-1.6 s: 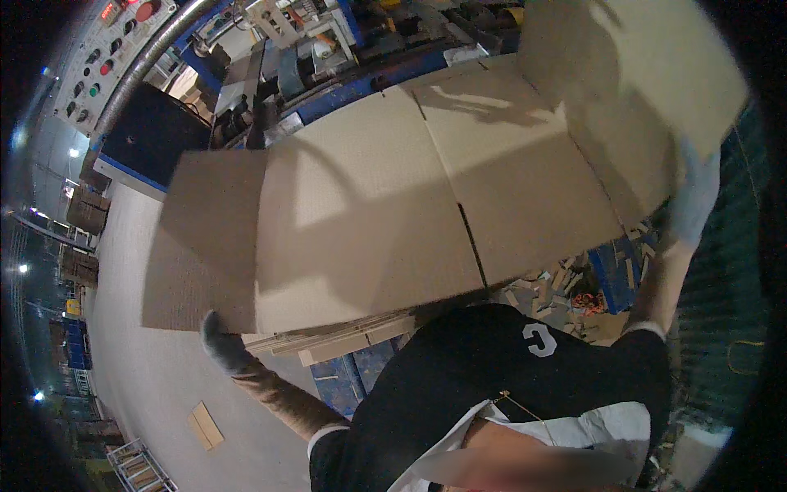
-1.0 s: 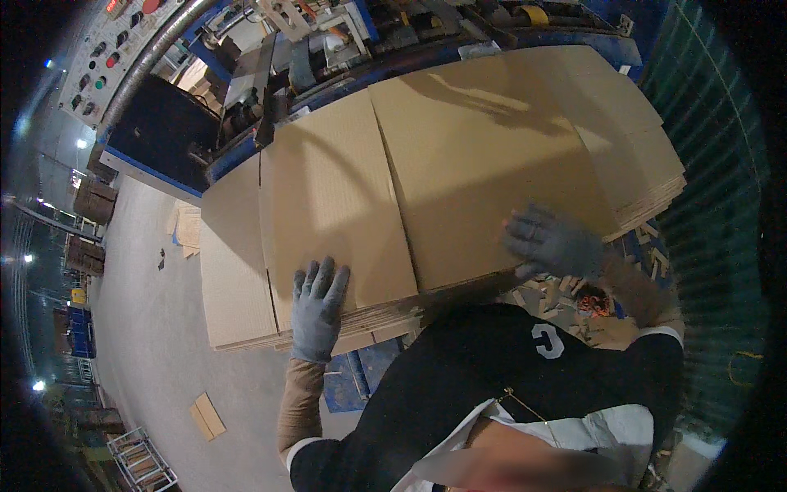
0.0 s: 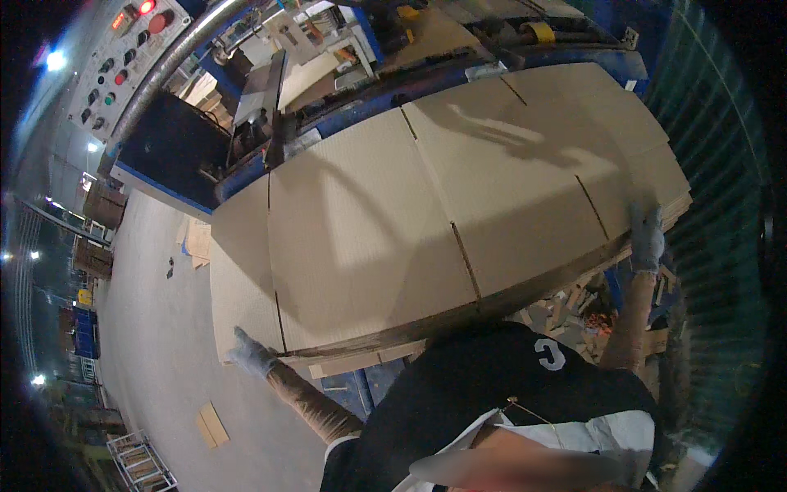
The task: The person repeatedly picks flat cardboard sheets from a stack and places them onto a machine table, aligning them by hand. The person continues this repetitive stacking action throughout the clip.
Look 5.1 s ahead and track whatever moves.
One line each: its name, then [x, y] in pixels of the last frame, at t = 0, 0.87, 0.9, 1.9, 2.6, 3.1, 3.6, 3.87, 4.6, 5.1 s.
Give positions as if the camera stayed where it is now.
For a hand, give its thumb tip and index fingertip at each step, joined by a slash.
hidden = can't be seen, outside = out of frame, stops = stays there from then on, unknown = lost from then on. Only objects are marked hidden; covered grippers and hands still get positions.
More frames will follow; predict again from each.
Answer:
flat brown cardboard box blank: [440, 184] [435, 209] [435, 208] [437, 187] [391, 121] [394, 46] hidden hidden hidden hidden
flat brown cardboard box blank: hidden [446, 291] [446, 291] [446, 291] [446, 291] [446, 291] [447, 194] [437, 189] [429, 191] [445, 209]
left hand: [233, 325]/[228, 352] [144, 306]/[144, 294] [150, 307]/[150, 296] [342, 296]/[352, 264] [326, 206]/[313, 178] [244, 294]/[215, 301] [208, 333]/[206, 330] [233, 326]/[228, 338] [191, 322]/[193, 311] [340, 328]/[342, 296]
right hand: [635, 205]/[652, 193] [664, 174]/[678, 167] [667, 170]/[678, 162] [534, 258]/[528, 219] [501, 175]/[499, 142] [631, 178]/[648, 171] [654, 155]/[665, 148] [658, 181]/[659, 172] [676, 165]/[675, 150] [574, 288]/[565, 261]

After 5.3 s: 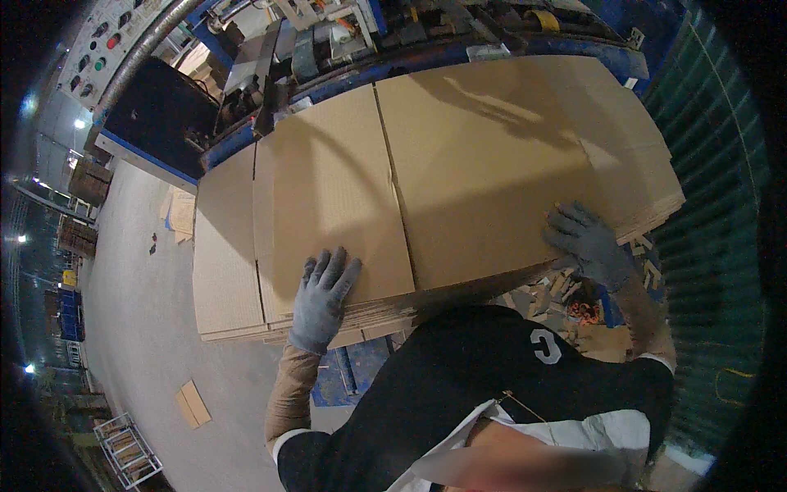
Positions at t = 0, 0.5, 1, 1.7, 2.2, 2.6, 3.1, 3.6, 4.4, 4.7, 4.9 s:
flat brown cardboard box blank: [437, 175] [408, 97] [398, 82] [426, 15] hidden hidden hidden hidden hidden hidden hidden
flat brown cardboard box blank: [437, 188] [437, 188] [437, 188] [441, 163] [443, 163] [451, 179] [437, 186] [418, 132] [384, 28] hidden hidden
flat brown cardboard box blank: hidden hidden hidden hidden hidden hidden hidden [451, 240] [451, 240] [429, 164] [433, 163]
left hand: [343, 292]/[357, 258] [312, 169]/[307, 138] [307, 151]/[300, 129] [237, 290]/[217, 301] [202, 301]/[192, 320] [207, 309]/[212, 298] [333, 302]/[342, 272] [331, 250]/[335, 214] [231, 258]/[205, 279] [213, 299]/[200, 321] [193, 320]/[195, 323]
right hand: [557, 263]/[548, 231] [506, 148]/[503, 110] [477, 125]/[476, 119] [622, 194]/[642, 190] [681, 140]/[682, 135] [663, 190]/[675, 171] [533, 275]/[516, 260] [532, 197]/[531, 144] [605, 165]/[627, 156] [622, 181]/[639, 179] [646, 178]/[652, 172]

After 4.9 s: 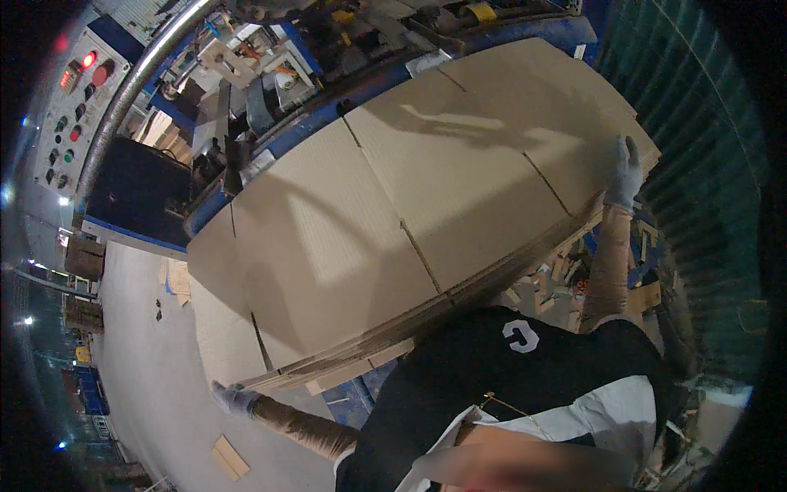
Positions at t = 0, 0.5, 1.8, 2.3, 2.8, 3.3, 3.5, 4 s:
flat brown cardboard box blank: [391, 191] [379, 201] [353, 143] [338, 74] hidden hidden hidden hidden
flat brown cardboard box blank: hidden [422, 286] [422, 286] [422, 286] [393, 190] [397, 203] [413, 213] [399, 193]
left hand: [208, 379]/[211, 381] [147, 361]/[147, 345] [298, 252]/[281, 218] [257, 230]/[229, 215] [206, 362]/[204, 377] [211, 364]/[205, 350] [269, 361]/[257, 349] [321, 326]/[316, 294]
right hand: [614, 144]/[619, 136] [623, 140]/[636, 136] [462, 190]/[449, 147] [456, 129]/[457, 111] [601, 159]/[621, 152] [642, 141]/[647, 125] [572, 242]/[570, 220] [512, 245]/[498, 213]

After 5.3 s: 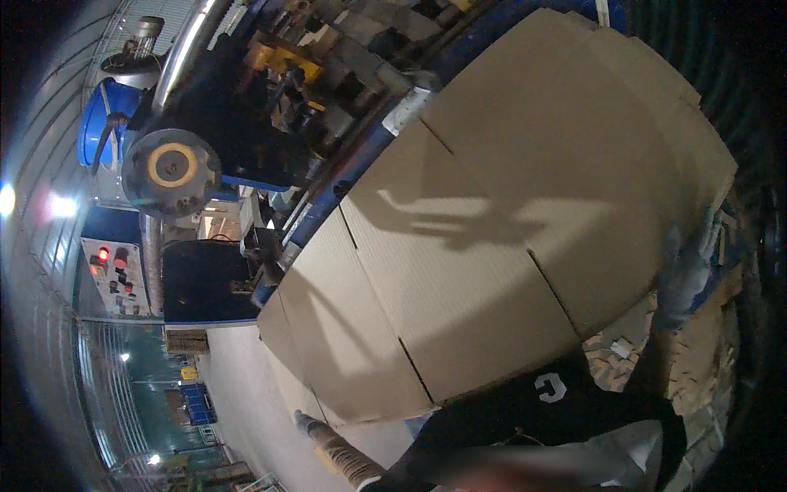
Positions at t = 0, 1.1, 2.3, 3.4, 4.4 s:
flat brown cardboard box blank: [400, 277] [389, 340] [410, 278] [361, 296] [339, 241]
left hand: [294, 406]/[302, 412] [349, 417]/[336, 403] [305, 330]/[310, 328] [355, 382]/[339, 367] [321, 327]/[305, 315]
right hand: [678, 223]/[704, 201] [513, 397]/[491, 389] [538, 136]/[552, 138] [555, 295]/[536, 242] [517, 200]/[491, 185]

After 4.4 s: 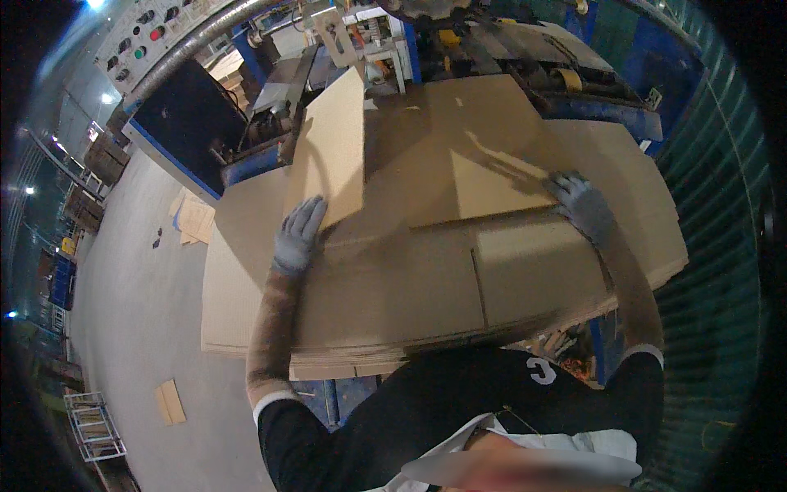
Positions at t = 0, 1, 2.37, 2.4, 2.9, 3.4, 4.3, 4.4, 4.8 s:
flat brown cardboard box blank: [461, 252] [464, 228] [447, 226] [447, 228] [437, 209] [450, 197] [469, 87] [469, 87] hidden
flat brown cardboard box blank: hidden hidden hidden hidden [460, 319] [460, 319] [460, 319] [460, 319] [461, 213]
left hand: [321, 226]/[321, 200] [209, 341]/[207, 333] [299, 273]/[295, 249] [291, 257]/[288, 242] [286, 216]/[283, 216] [346, 285]/[319, 240] [316, 195]/[289, 171] [268, 237]/[233, 232] [213, 322]/[211, 338]
right hand: [559, 206]/[550, 187] [657, 255]/[655, 249] [587, 205]/[595, 184] [588, 196]/[592, 183] [570, 182]/[569, 176] [579, 248]/[582, 205] [567, 195]/[572, 166] [622, 224]/[632, 197] [639, 276]/[658, 276]

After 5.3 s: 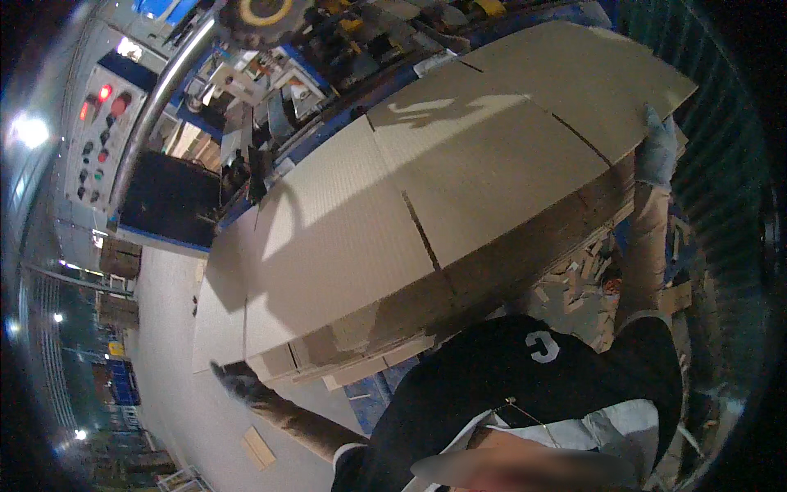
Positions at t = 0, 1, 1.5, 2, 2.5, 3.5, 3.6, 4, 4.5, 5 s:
flat brown cardboard box blank: [403, 184] [385, 180] [350, 121] [340, 58] hidden hidden hidden hidden hidden hidden
flat brown cardboard box blank: [437, 289] [437, 289] [437, 289] [437, 289] [413, 198] [410, 222] [409, 217] [366, 178] [329, 102] hidden
left hand: [213, 370]/[214, 358] [324, 307]/[319, 278] [298, 210]/[273, 192] [249, 348]/[239, 360] [240, 368]/[229, 368] [348, 337]/[348, 310] [354, 332]/[357, 305] [324, 284]/[313, 257] [280, 252]/[244, 257] [247, 348]/[239, 357]
right hand: [654, 108]/[654, 95] [520, 204]/[506, 167] [451, 127]/[447, 103] [599, 154]/[621, 141] [621, 135]/[638, 133] [550, 281]/[530, 271] [546, 275]/[525, 263] [498, 216]/[482, 166] [527, 132]/[529, 102] [628, 124]/[629, 118]

